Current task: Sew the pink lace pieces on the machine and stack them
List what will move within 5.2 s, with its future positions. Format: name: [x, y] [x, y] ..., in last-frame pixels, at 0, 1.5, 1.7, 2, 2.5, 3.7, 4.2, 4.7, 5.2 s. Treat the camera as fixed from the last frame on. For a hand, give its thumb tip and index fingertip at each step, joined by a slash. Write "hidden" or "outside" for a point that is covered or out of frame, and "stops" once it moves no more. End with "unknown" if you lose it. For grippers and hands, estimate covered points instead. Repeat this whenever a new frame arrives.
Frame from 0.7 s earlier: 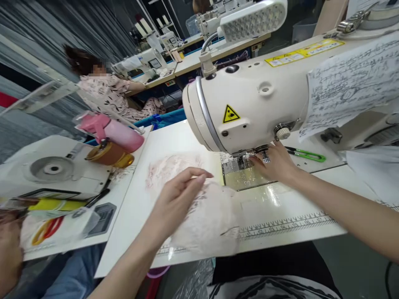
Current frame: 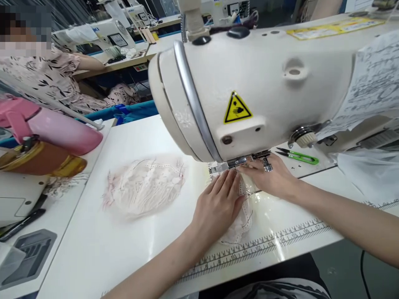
pink lace piece: [236, 209] [236, 203] [238, 202] [237, 203] [229, 191] [224, 183] [225, 181] [227, 181] [222, 178]
left hand: [244, 197]/[242, 175] [242, 190]/[238, 170] [242, 189]/[237, 170] [243, 189]/[237, 170] [250, 229]/[242, 217] [227, 194]/[234, 194] [232, 201]/[237, 189] [234, 198]/[240, 186] [221, 198]/[229, 188]

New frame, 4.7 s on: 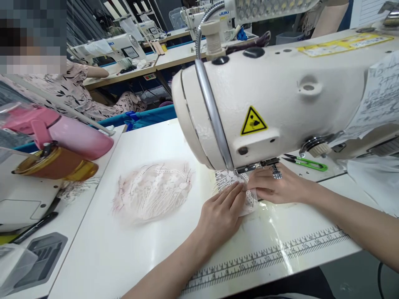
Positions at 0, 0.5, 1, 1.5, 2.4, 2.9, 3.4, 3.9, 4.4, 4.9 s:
pink lace piece: [236, 187] [230, 184] [230, 182] [232, 182] [231, 181] [227, 179] [228, 179] [228, 179] [228, 179] [229, 182]
left hand: [243, 205]/[248, 192] [229, 204]/[237, 194] [230, 199]/[236, 191] [232, 197]/[238, 181] [237, 194]/[242, 178] [231, 192]/[238, 186] [232, 193]/[239, 184] [235, 192]/[237, 182] [237, 194]/[239, 183] [231, 196]/[238, 180]
right hand: [255, 185]/[248, 187] [247, 196]/[241, 200] [247, 191]/[241, 196] [253, 181]/[246, 186] [254, 174]/[252, 183] [250, 182]/[240, 185] [245, 187]/[240, 192] [244, 185]/[240, 189] [242, 189]/[240, 191] [245, 187]/[239, 193]

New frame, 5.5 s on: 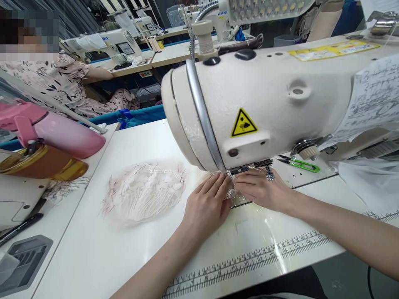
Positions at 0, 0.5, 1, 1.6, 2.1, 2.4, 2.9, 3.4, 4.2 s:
pink lace piece: [228, 184] [226, 181] [221, 179] [221, 178] [220, 176] [218, 175] stops
left hand: [227, 195]/[232, 179] [231, 194]/[234, 178] [232, 198]/[239, 184] [223, 194]/[231, 180] [223, 193]/[230, 178] [227, 191]/[229, 177] [229, 192]/[234, 176] [229, 194]/[238, 180] [229, 191]/[232, 176]
right hand: [243, 183]/[237, 189] [252, 176]/[244, 184] [249, 173]/[244, 182] [240, 186]/[233, 187] [244, 184]/[233, 186] [245, 180]/[234, 183] [248, 173]/[236, 178] [243, 178]/[235, 177] [236, 186]/[234, 173]

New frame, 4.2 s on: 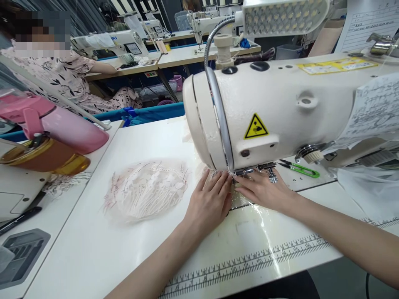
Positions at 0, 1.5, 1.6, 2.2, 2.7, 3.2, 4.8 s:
pink lace piece: [148, 191] [162, 189] [248, 216] [234, 218] [233, 207] [234, 202] [228, 188]
left hand: [231, 192]/[234, 177] [154, 187]/[179, 176] [239, 221]/[249, 216] [240, 205]/[242, 190] [236, 195]/[239, 178] [236, 194]/[239, 178] [222, 191]/[228, 196]

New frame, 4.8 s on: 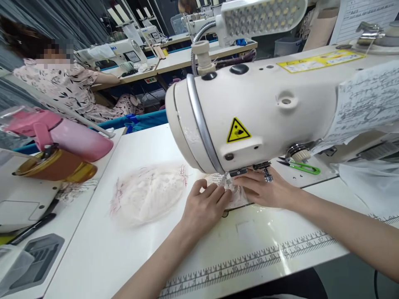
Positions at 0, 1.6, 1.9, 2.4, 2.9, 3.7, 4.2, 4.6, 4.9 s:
pink lace piece: [227, 189] [227, 188] [225, 187] [225, 186] [226, 185] [227, 182] [224, 180] [224, 180] [224, 184]
left hand: [220, 192]/[227, 197] [228, 200]/[238, 186] [221, 198]/[232, 184] [223, 198]/[230, 181] [229, 199]/[233, 181] [231, 195]/[234, 180] [229, 196]/[235, 190] [222, 194]/[230, 185] [228, 198]/[230, 198]
right hand: [247, 186]/[237, 185] [247, 183]/[241, 188] [242, 189]/[232, 191] [243, 189]/[235, 191] [245, 184]/[239, 186] [244, 179]/[245, 180] [244, 180]/[243, 181] [242, 187]/[236, 188] [240, 195]/[236, 195]

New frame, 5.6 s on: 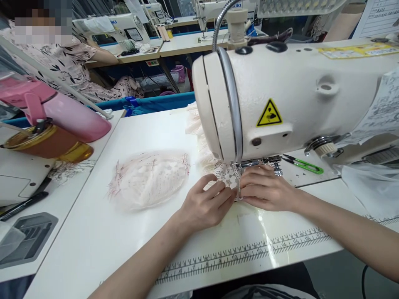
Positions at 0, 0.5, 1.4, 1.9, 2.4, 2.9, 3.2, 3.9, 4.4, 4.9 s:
pink lace piece: [228, 177] [231, 178] [233, 182] [235, 183] [234, 182] [226, 173] [226, 172] [223, 168] [221, 167] [220, 167]
left hand: [231, 193]/[230, 201] [230, 194]/[241, 180] [230, 195]/[240, 175] [232, 195]/[241, 173] [234, 195]/[242, 174] [236, 193]/[239, 187] [232, 189]/[237, 182] [231, 188]/[237, 174] [235, 188]/[240, 175] [235, 185]/[239, 172]
right hand: [244, 198]/[240, 196] [241, 199]/[240, 200] [243, 193]/[240, 199] [247, 185]/[247, 190] [248, 179]/[249, 180] [248, 181]/[243, 183] [242, 181]/[238, 187] [243, 176]/[239, 174] [247, 175]/[239, 173] [252, 172]/[241, 172]

